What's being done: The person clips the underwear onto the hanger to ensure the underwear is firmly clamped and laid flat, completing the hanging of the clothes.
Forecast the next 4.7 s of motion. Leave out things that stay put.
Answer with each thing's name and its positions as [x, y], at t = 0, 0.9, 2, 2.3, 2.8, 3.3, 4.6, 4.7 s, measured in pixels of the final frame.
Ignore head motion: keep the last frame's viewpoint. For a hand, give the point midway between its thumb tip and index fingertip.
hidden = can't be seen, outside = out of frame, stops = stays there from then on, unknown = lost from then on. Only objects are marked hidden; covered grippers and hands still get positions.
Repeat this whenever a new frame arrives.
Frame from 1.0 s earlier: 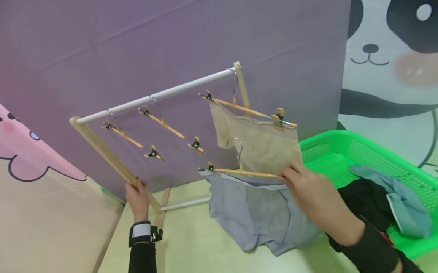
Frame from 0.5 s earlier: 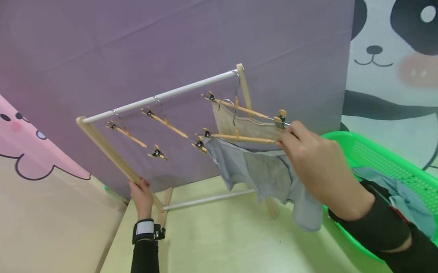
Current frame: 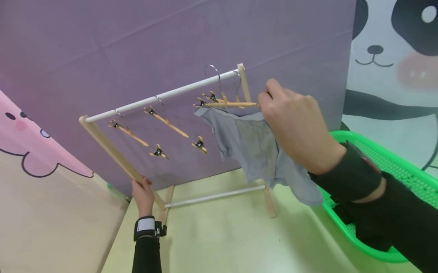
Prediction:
light gray underwear: [257, 148] [243, 154] [232, 155] stops
wooden clip hanger: [227, 104] [212, 115] [209, 114] stops
black underwear: [359, 227] [359, 227] [359, 227] [359, 227] [359, 227] [354, 222] [333, 185] [336, 187]
left hand: [145, 178] [145, 177] [171, 200] [203, 197] [259, 213] [269, 216] [327, 205] [327, 206]
right hand: [268, 108] [242, 113] [308, 157] [330, 167] [347, 187] [349, 200] [360, 143] [364, 138]

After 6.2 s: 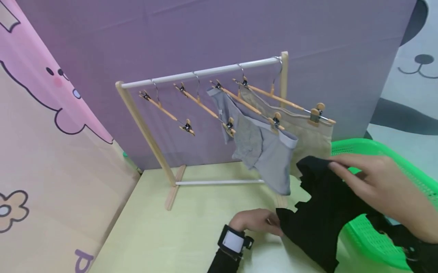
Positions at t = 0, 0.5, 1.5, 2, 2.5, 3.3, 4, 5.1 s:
black underwear: [323, 212] [295, 233] [279, 220] [285, 241] [264, 210] [252, 204] [257, 244] [249, 239]
left hand: [285, 230] [288, 198] [250, 183] [277, 199] [238, 180] [184, 184] [197, 218] [222, 230]
right hand: [329, 164] [282, 196] [280, 198] [270, 208] [267, 216] [299, 201] [290, 217] [270, 228]

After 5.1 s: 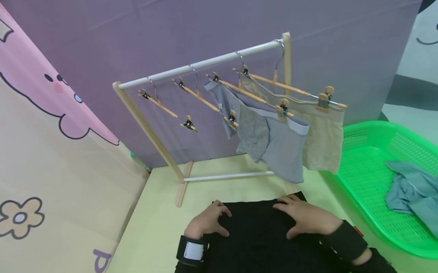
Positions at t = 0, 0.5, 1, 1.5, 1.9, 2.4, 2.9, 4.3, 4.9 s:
black underwear: [259, 235] [272, 232] stops
wooden clip hanger: [199, 97] [199, 97] [199, 97] [199, 97] [199, 97] [199, 97] [199, 97] [215, 108] [232, 148]
left hand: [232, 225] [229, 218] [178, 161] [162, 151] [166, 146] stops
right hand: [281, 222] [282, 225] [281, 225] [282, 226] [282, 226] [249, 185] [236, 127] [249, 130] [264, 162]

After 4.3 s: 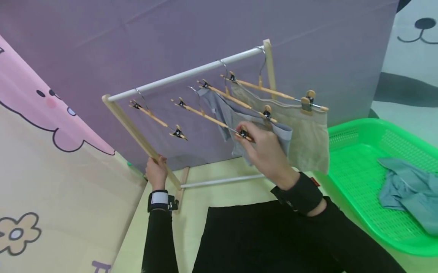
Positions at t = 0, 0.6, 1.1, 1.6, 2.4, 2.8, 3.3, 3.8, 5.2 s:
wooden clip hanger: [203, 115] [222, 153] [233, 173] [235, 189] [236, 190] [236, 194] [234, 203] [235, 197] [241, 198]
left hand: [162, 156] [162, 156] [161, 157] [161, 161] [235, 232] [239, 237] [272, 202] [274, 184] [282, 187]
right hand: [236, 136] [254, 166] [265, 180] [266, 192] [268, 194] [268, 197] [268, 200] [268, 193] [275, 189]

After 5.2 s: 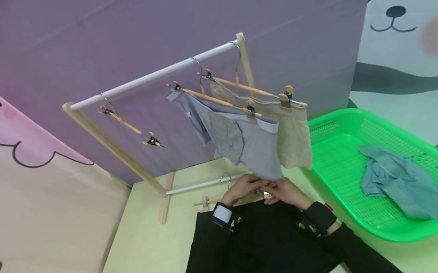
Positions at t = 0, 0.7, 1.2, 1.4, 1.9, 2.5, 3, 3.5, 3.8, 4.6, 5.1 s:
black underwear: [261, 239] [263, 237] [263, 237] [262, 237] [264, 237] [264, 238] [264, 237] [264, 237] [263, 237] [252, 243] [255, 242]
left hand: [269, 184] [266, 183] [264, 179] [264, 179] [263, 178] [262, 178] [262, 178] [265, 180] [256, 180] [207, 203] [204, 219]
right hand: [261, 187] [277, 196] [273, 195] [272, 193] [271, 190] [271, 191] [269, 189] [270, 188] [274, 191] [265, 196] [222, 210]

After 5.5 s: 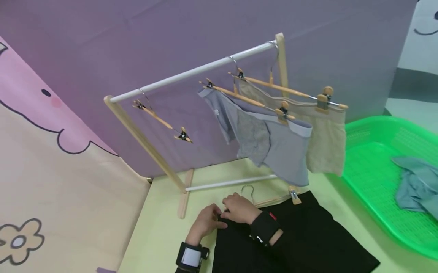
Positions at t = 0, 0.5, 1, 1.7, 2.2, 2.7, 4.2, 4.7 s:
left hand: [225, 220] [226, 219] [227, 216] [225, 212] [226, 210] [225, 208] [173, 175] [168, 169]
right hand: [223, 211] [222, 210] [222, 204] [223, 202] [225, 201] [262, 197] [284, 207] [284, 209]

